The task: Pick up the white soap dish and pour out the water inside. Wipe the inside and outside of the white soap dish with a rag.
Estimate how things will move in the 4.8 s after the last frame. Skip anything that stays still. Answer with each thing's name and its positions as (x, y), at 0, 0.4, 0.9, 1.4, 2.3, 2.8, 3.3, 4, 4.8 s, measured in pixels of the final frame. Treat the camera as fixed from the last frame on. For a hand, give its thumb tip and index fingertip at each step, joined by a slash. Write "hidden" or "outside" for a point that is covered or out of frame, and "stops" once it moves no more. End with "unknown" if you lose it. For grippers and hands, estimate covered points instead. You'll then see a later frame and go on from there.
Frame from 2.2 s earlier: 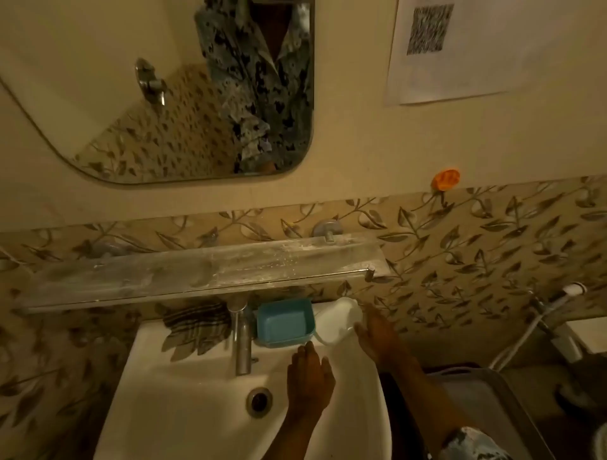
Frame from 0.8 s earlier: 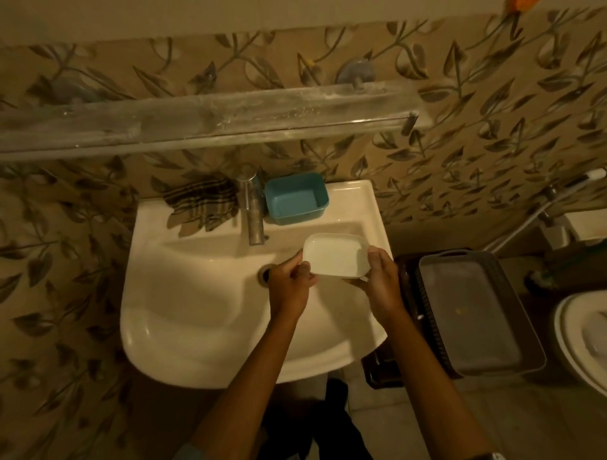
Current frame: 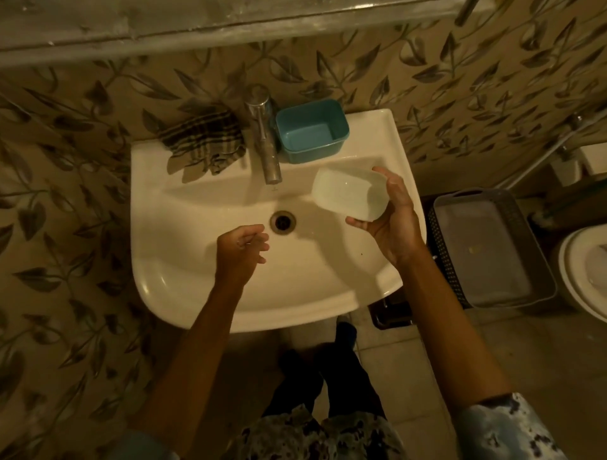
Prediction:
white soap dish: (350, 193) (357, 174) (372, 151) (381, 144) (345, 176) (331, 196) (338, 212) stops
checkered rag: (204, 144) (204, 144) (204, 144) (204, 144) (204, 144) (204, 144) (204, 144) (209, 136) (213, 169)
left hand: (260, 237)/(262, 229) (238, 251)/(243, 242) (236, 261)/(243, 252) (234, 265)/(243, 257) (233, 268)/(241, 259) (240, 264)/(245, 256) (234, 263)/(241, 255) (228, 160)/(210, 124) (189, 143)/(182, 128)
right hand: (385, 179)/(372, 171) (393, 159)/(378, 149) (412, 133)/(396, 118) (426, 122)/(407, 102) (371, 167)/(353, 148) (350, 189)/(337, 181) (360, 194)/(347, 189) (368, 208)/(350, 203) (362, 210)/(335, 193)

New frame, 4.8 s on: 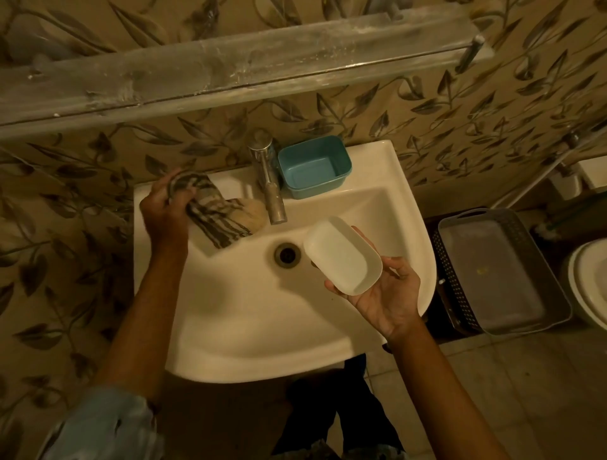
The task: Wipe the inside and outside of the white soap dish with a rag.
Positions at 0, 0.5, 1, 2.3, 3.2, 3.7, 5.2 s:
white soap dish: (342, 255) (328, 266) (339, 260) (346, 250) (344, 253) (351, 245) (350, 284)
checkered rag: (216, 211) (280, 252) (351, 292) (357, 298) (346, 289) (345, 290) (318, 276)
left hand: (192, 189)/(185, 174) (272, 247)/(272, 226) (350, 306)/(377, 291) (342, 296)/(370, 284) (336, 305)/(358, 302) (342, 267)/(352, 242) (297, 302)/(317, 291)
right hand: (371, 253)/(342, 233) (339, 251)/(313, 234) (362, 260)/(330, 250) (365, 252)/(347, 228) (356, 249)/(339, 224) (357, 251)/(347, 218) (354, 270)/(333, 245)

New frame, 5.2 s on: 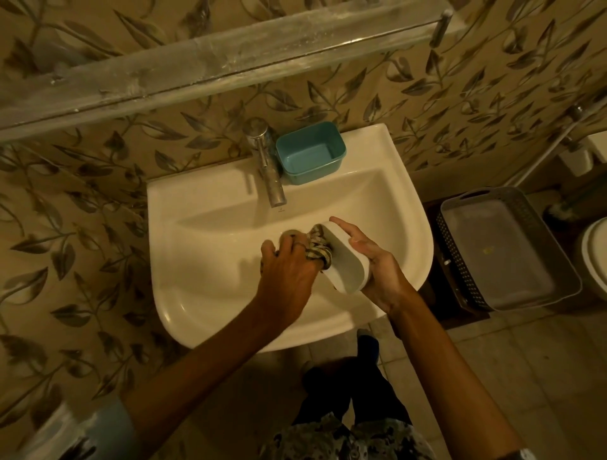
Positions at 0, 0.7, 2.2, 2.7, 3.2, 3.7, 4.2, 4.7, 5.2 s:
white soap dish: (345, 256) (341, 243) (343, 251) (348, 262) (345, 250) (363, 247) (337, 247) (342, 251) (328, 233)
checkered rag: (313, 247) (341, 296) (344, 279) (321, 248) (341, 268) (303, 270) (283, 248) (306, 230) (339, 262)
left hand: (296, 275)/(316, 265) (345, 287)/(362, 272) (323, 301)/(356, 282) (294, 283)/(318, 270) (334, 300)/(358, 287) (296, 263)/(297, 242) (305, 259)/(288, 234) (283, 254)/(312, 238) (326, 284)/(347, 269)
right hand: (348, 242)/(329, 222) (352, 239)/(337, 214) (352, 243)/(338, 220) (351, 247)/(337, 223) (355, 237)/(340, 217) (381, 254)/(361, 217) (368, 245)/(351, 223) (361, 231)/(338, 224) (339, 232)/(331, 215)

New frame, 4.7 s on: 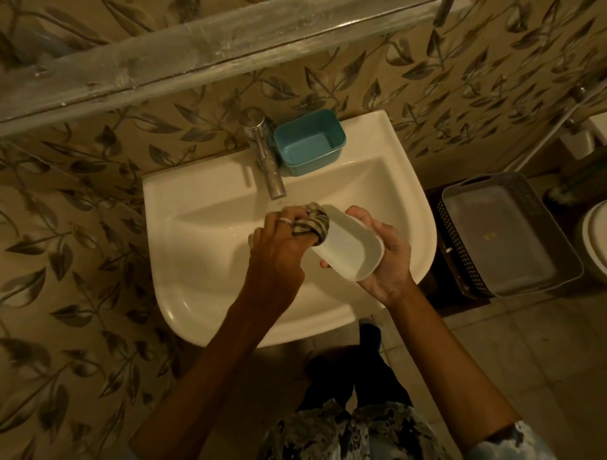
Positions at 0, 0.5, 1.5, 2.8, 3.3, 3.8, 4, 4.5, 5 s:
white soap dish: (346, 243) (331, 225) (334, 218) (345, 237) (377, 265) (359, 249) (358, 248) (373, 247) (379, 224)
checkered rag: (308, 223) (343, 254) (344, 272) (357, 297) (343, 259) (377, 271) (372, 270) (360, 248) (381, 255)
left hand: (286, 248)/(315, 231) (331, 277)/(351, 261) (334, 254)/(359, 232) (354, 281)/(365, 259) (331, 252)/(344, 227) (361, 293)/(388, 268) (347, 286)/(382, 269) (360, 266)/(365, 244) (373, 253)/(393, 231)
right hand: (365, 222)/(341, 215) (343, 224)/(333, 206) (356, 230)/(344, 219) (367, 238)/(356, 228) (367, 243)/(355, 230) (379, 247)/(361, 230) (376, 245)/(359, 230) (385, 237)/(367, 219) (405, 223)/(383, 203)

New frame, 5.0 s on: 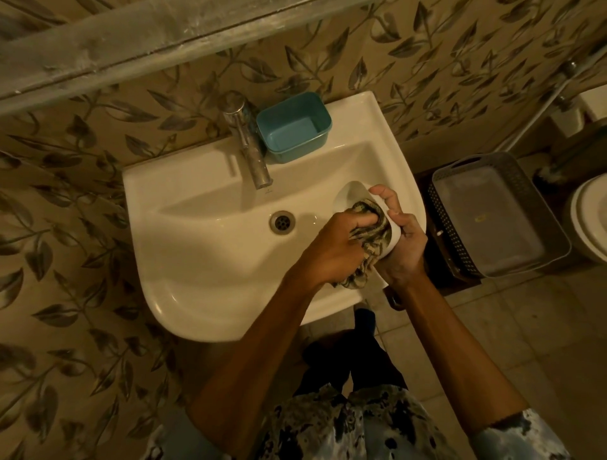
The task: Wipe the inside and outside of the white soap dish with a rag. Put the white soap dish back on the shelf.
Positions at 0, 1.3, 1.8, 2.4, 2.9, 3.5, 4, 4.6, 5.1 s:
white soap dish: (365, 211) (362, 244) (360, 241) (357, 214) (342, 212) (306, 179) (215, 75) outside (112, 22)
checkered rag: (368, 242) (347, 233) (337, 220) (329, 245) (174, 153) (174, 145) stops
left hand: (360, 240)/(380, 217) (342, 253)/(358, 224) (330, 245)/(340, 209) (320, 247)/(328, 216) (175, 164)/(175, 144) (208, 177)/(217, 164) (200, 117)/(138, 74) outside (89, 58)/outside
right hand: (391, 209)/(369, 189) (373, 231)/(356, 212) (372, 223)/(346, 207) (361, 208)/(351, 196) (356, 197)/(349, 185) (323, 166)/(330, 129) (211, 77)/outside outside (148, 27)/outside

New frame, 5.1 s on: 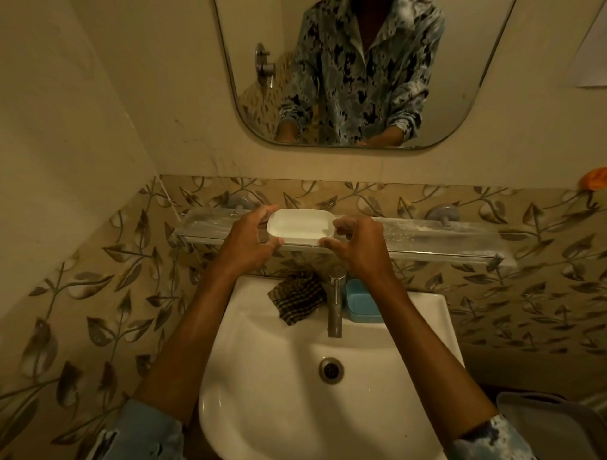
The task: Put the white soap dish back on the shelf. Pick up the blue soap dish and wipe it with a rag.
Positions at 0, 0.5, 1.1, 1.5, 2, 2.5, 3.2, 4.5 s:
checkered rag: (297, 298) (297, 298) (308, 294) (301, 308) (297, 318) (368, 327) (368, 327) (370, 313)
blue soap dish: (361, 302) (361, 302) (361, 302) (376, 295) (405, 319) (407, 355) (404, 368) (409, 358)
left hand: (283, 239)/(279, 203) (277, 238)/(272, 210) (305, 293)/(301, 270) (304, 301)/(288, 289) (293, 302)/(271, 301) (385, 346)/(385, 313) (361, 350)/(361, 309) (364, 336)/(368, 295)
right hand: (319, 237)/(335, 217) (348, 241)/(354, 228) (391, 323)/(392, 294) (397, 328)/(392, 317) (419, 326)/(412, 333) (408, 336)/(397, 347) (416, 348)/(396, 355) (418, 345)/(397, 342)

